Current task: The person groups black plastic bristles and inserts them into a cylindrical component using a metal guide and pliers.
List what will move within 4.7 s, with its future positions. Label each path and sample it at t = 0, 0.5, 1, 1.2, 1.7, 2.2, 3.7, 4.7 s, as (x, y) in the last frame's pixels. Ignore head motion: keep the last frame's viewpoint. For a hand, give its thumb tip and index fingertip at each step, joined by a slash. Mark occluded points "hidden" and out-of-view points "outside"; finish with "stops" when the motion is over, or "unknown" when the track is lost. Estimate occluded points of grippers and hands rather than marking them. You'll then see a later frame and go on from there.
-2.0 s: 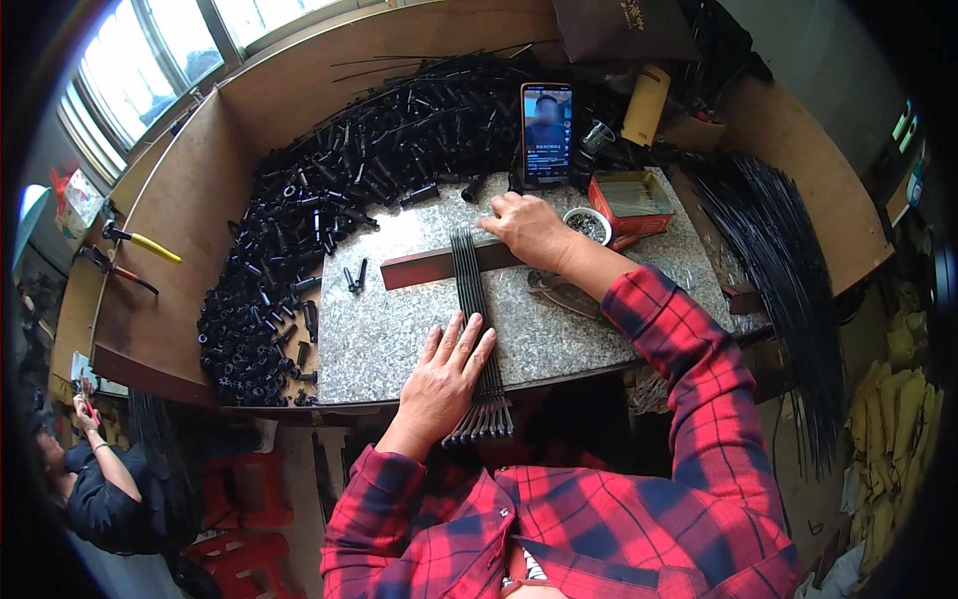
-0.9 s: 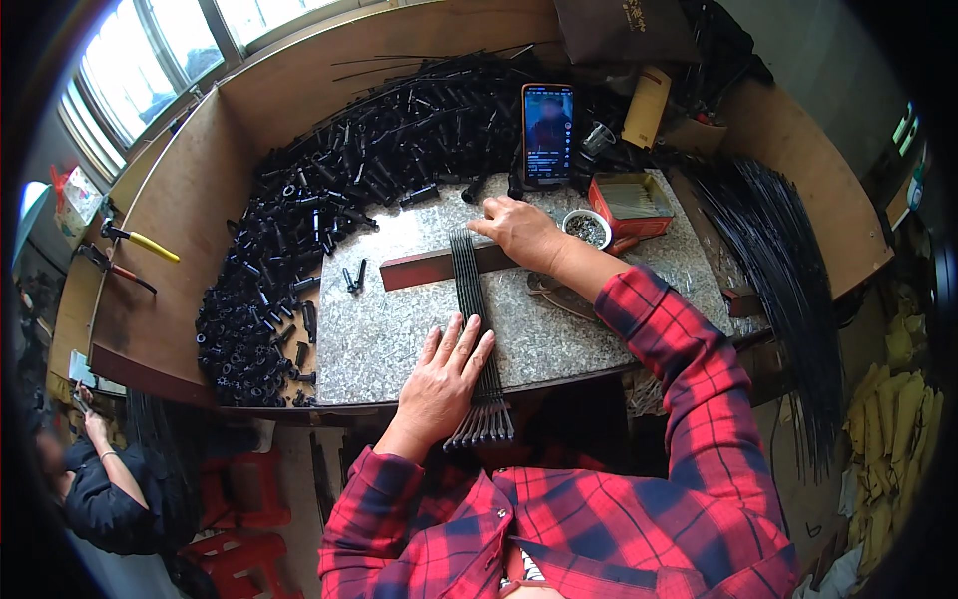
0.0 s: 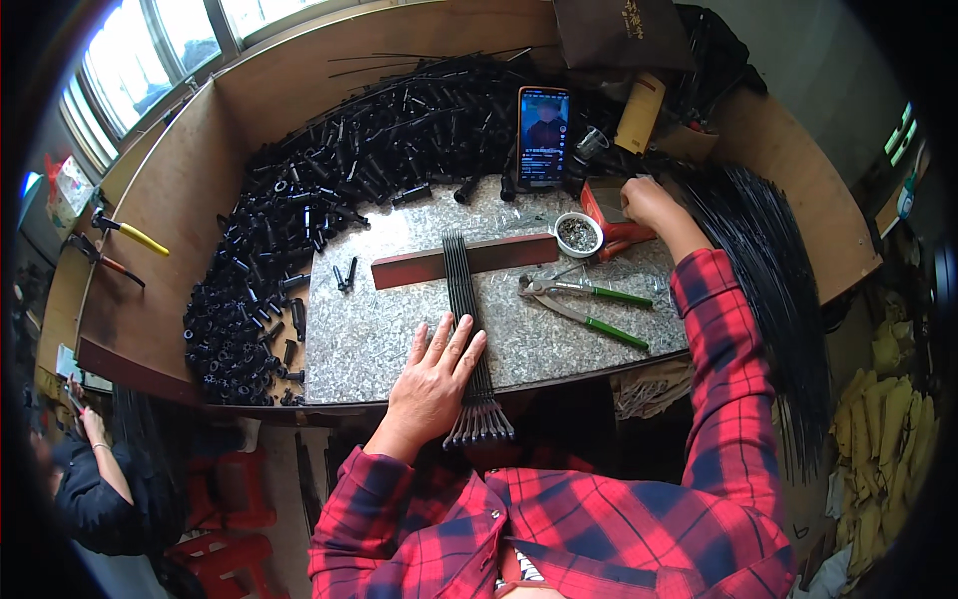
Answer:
bundle of thin black ribs: (467, 332) (467, 326) (474, 334) (476, 337) (473, 342) (475, 342) (467, 315) (474, 360)
thin silver wire: hidden (624, 183) (584, 272) (529, 376) (514, 393) (519, 407) (450, 461) hidden
left hand: (460, 378)/(481, 332) (466, 379)/(484, 333) (510, 436)/(506, 361) (500, 404)/(509, 374) (498, 407)/(503, 384) (509, 413)/(512, 387) (509, 424)/(504, 372) (470, 335)/(475, 331)
right hand: (630, 211)/(628, 207) (643, 197)/(642, 189) (611, 327)/(579, 305) (595, 385)/(551, 369) (574, 399)/(538, 391) (576, 411)/(540, 397) (504, 467)/(480, 436) outside

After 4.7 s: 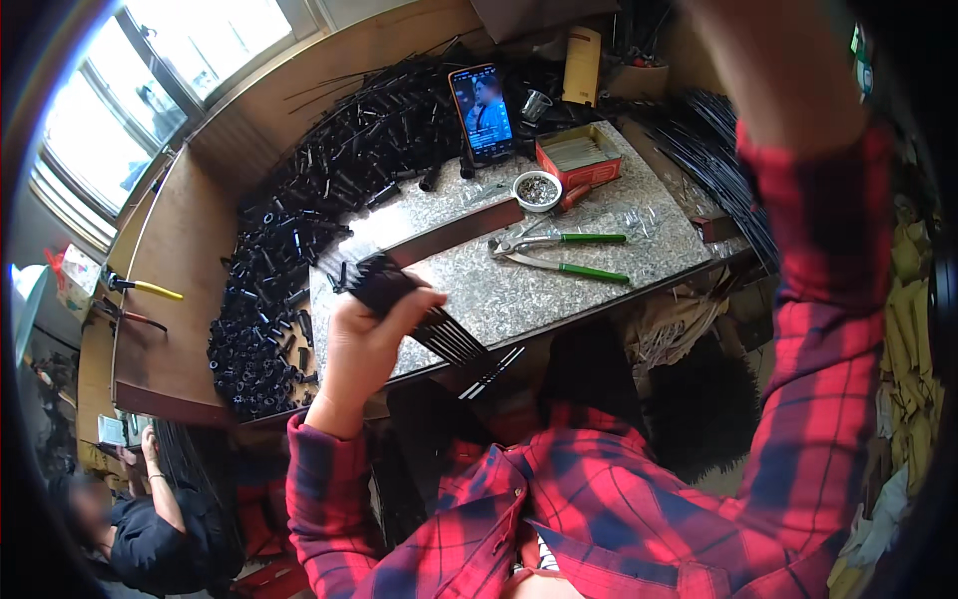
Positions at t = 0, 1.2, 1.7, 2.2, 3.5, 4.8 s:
bundle of thin black ribs: (427, 322) (491, 279) (466, 338) (462, 393) (478, 370) (476, 378)
left hand: (416, 300)/(422, 297) (532, 436)/(541, 421) (417, 407)/(411, 380) (443, 343)/(456, 321) (321, 314)/(321, 307) (382, 328)/(382, 305)
right hand: outside (462, 349)/(482, 335) (463, 399)/(462, 386) (472, 427)/(468, 405) (464, 350)/(470, 366) (455, 349)/(461, 367)

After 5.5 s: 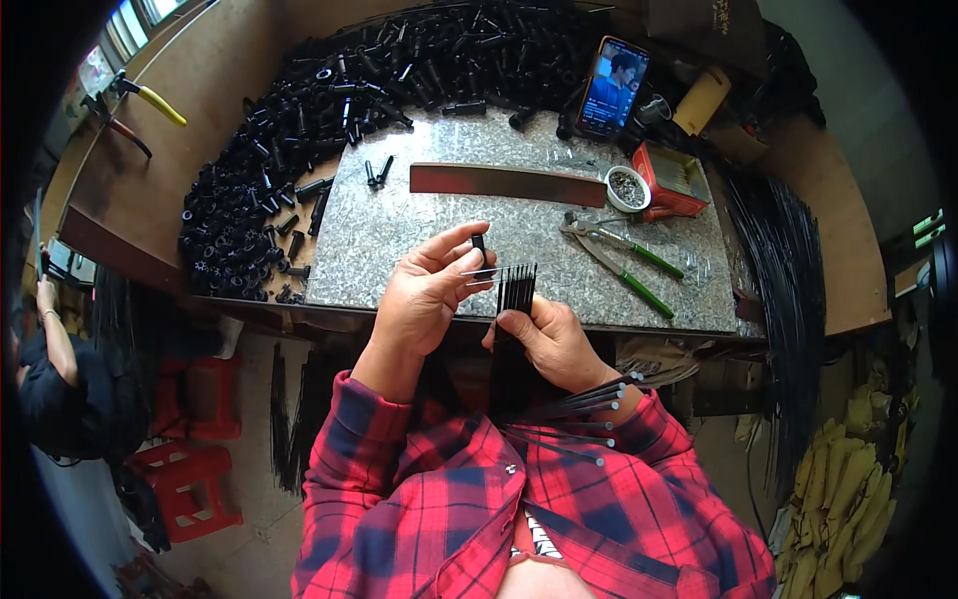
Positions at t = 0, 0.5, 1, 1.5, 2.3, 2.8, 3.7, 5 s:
left hand: (471, 255)/(478, 220) (478, 254)/(487, 222) (484, 256)/(494, 223) (484, 256)/(498, 226) (484, 295)/(496, 260) (482, 292)/(495, 264) (484, 294)/(488, 266) (458, 284)/(489, 271)
right hand: (503, 313)/(497, 329) (503, 310)/(496, 326) (505, 309)/(497, 327) (501, 313)/(496, 330) (497, 320)/(493, 334) (495, 319)/(488, 331) (489, 333)/(487, 330) (490, 322)/(482, 325)

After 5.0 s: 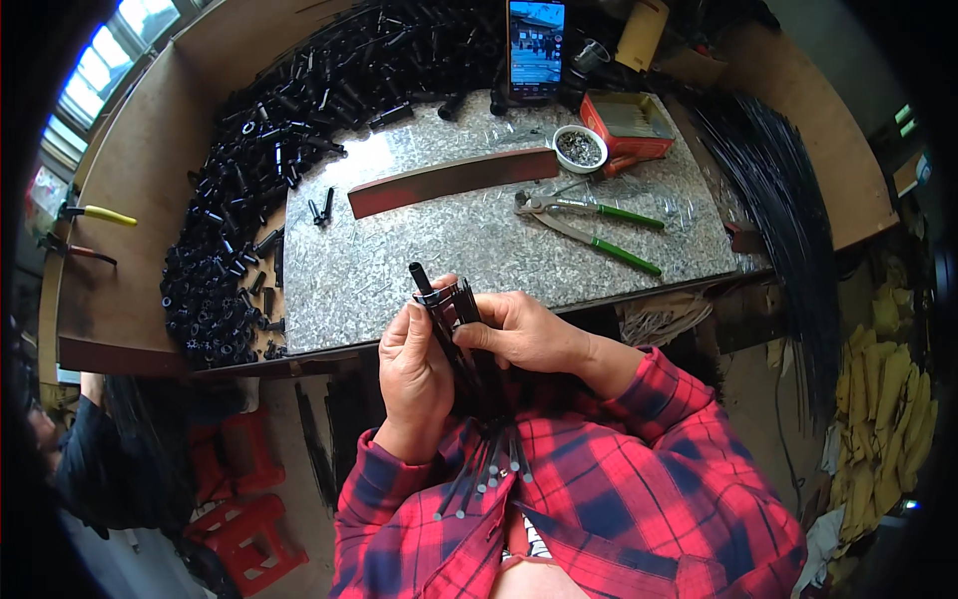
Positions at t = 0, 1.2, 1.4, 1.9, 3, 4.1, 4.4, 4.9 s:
bundle of thin black ribs: (474, 371) (474, 379) (473, 380) (471, 380) (461, 345) (470, 355) (476, 361) (472, 354)
small black notched plastic cap: (424, 283) (420, 279) (418, 278) (418, 278) (432, 275) (446, 272) (451, 278) (454, 285)
black cylindrical plastic runner: hidden hidden hidden hidden hidden (431, 201) (434, 222) (429, 241)
left hand: (413, 307)/(443, 284) (406, 304)/(432, 281) (407, 302)/(430, 279) (403, 302)/(435, 280) (417, 295)/(453, 267) (430, 296)/(468, 268) (435, 300)/(470, 271) (435, 300)/(477, 279)
right hand: (456, 335)/(452, 338) (454, 334)/(451, 343) (453, 333)/(453, 343) (451, 333)/(447, 340) (475, 144)/(481, 135) (429, 191)/(413, 158) (441, 208)/(420, 171) (436, 230)/(413, 189)

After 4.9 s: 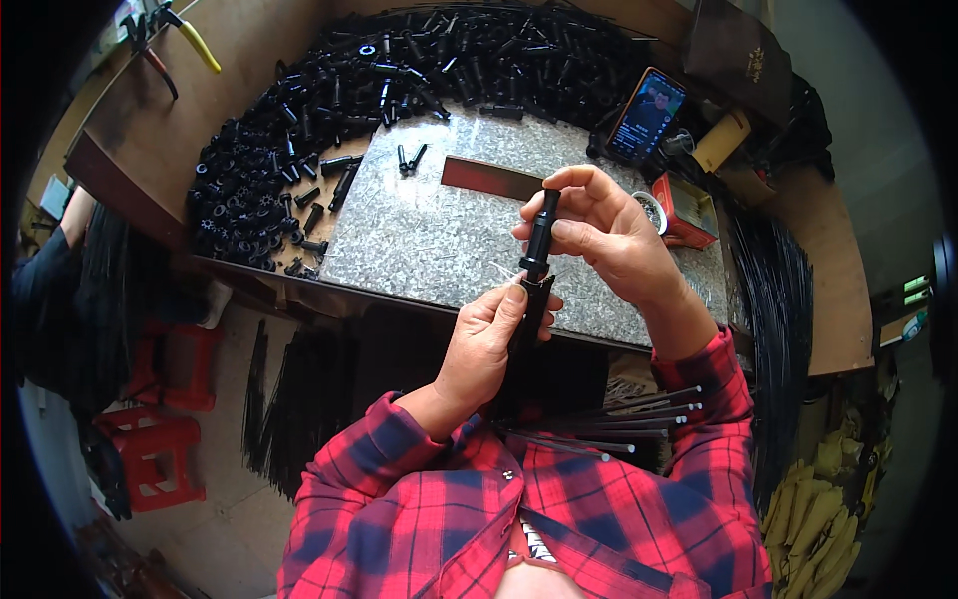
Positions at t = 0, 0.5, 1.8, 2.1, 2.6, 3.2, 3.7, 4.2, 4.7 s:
bundle of thin black ribs: (524, 344) (527, 346) (515, 358) (517, 357) (500, 355) (498, 355) (501, 358) (500, 359) (497, 342)
black cylindrical plastic runner: (542, 231) (545, 239) (529, 248) (529, 247) (493, 236) (489, 240) (489, 244) (485, 240) (471, 242)
left hand: (516, 284)/(550, 282) (520, 292)/(554, 292) (505, 285)/(536, 289) (510, 288)/(541, 297) (483, 279)/(514, 268) (474, 286)/(502, 269) (483, 292)/(515, 272) (480, 288)/(505, 263) (482, 285)/(501, 253)
right hand: (556, 224)/(546, 182) (536, 238)/(548, 198) (532, 304)/(529, 255) (533, 304)/(531, 270) (506, 307)/(515, 300) (507, 310)/(499, 321) (506, 314)/(483, 307) (510, 310)/(491, 320) (506, 302)/(497, 321)

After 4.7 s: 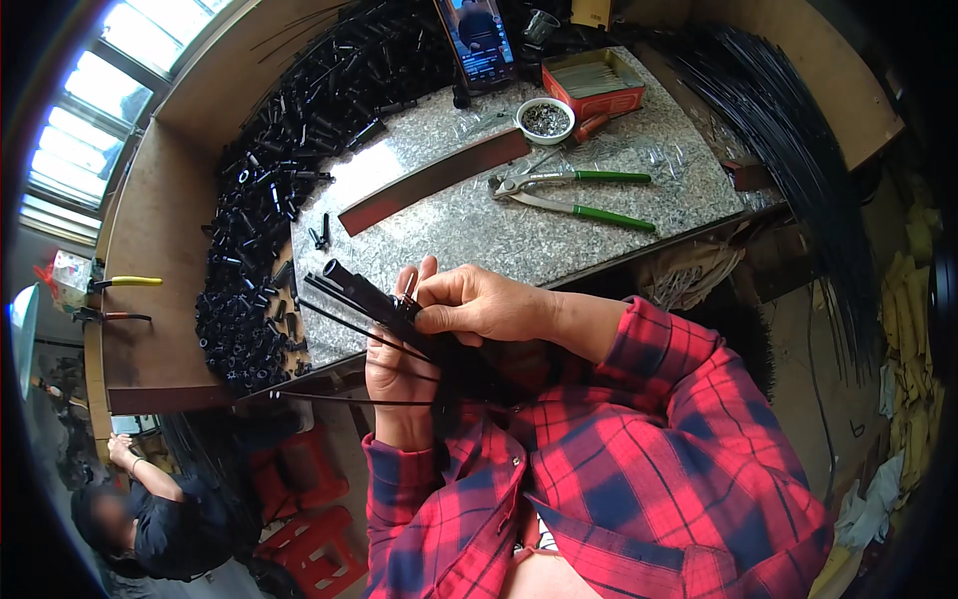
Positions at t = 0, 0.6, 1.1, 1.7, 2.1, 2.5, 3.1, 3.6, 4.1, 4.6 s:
bundle of thin black ribs: (439, 352) (397, 349) (355, 363) (352, 374) (349, 378) (347, 370) (305, 380) (311, 391) (308, 397) (310, 377)
thin silver wire: hidden hidden hidden hidden hidden hidden (321, 362) (328, 369) (329, 371) (343, 360)
black cylindrical plastic runner: (361, 291) (327, 271) (292, 306) (296, 329) (298, 337) (290, 327) (283, 363) (287, 372) (286, 380) (303, 359)
left hand: (389, 318)/(412, 269) (328, 327)/(341, 301) (324, 338)/(319, 327) (325, 350)/(312, 337) (323, 361)/(313, 334) (321, 349)/(299, 316) (324, 360)/(296, 348) (333, 365)/(306, 358) (333, 369)/(309, 364) (350, 352)/(327, 342)
right hand: (414, 320)/(427, 335) (373, 318)/(382, 317) (345, 345)/(363, 337) (349, 359)/(366, 348) (353, 362)/(368, 357) (342, 351)/(358, 346) (334, 368)/(349, 364) (340, 373)/(357, 367) (343, 382)/(352, 372) (420, 320)/(413, 295)

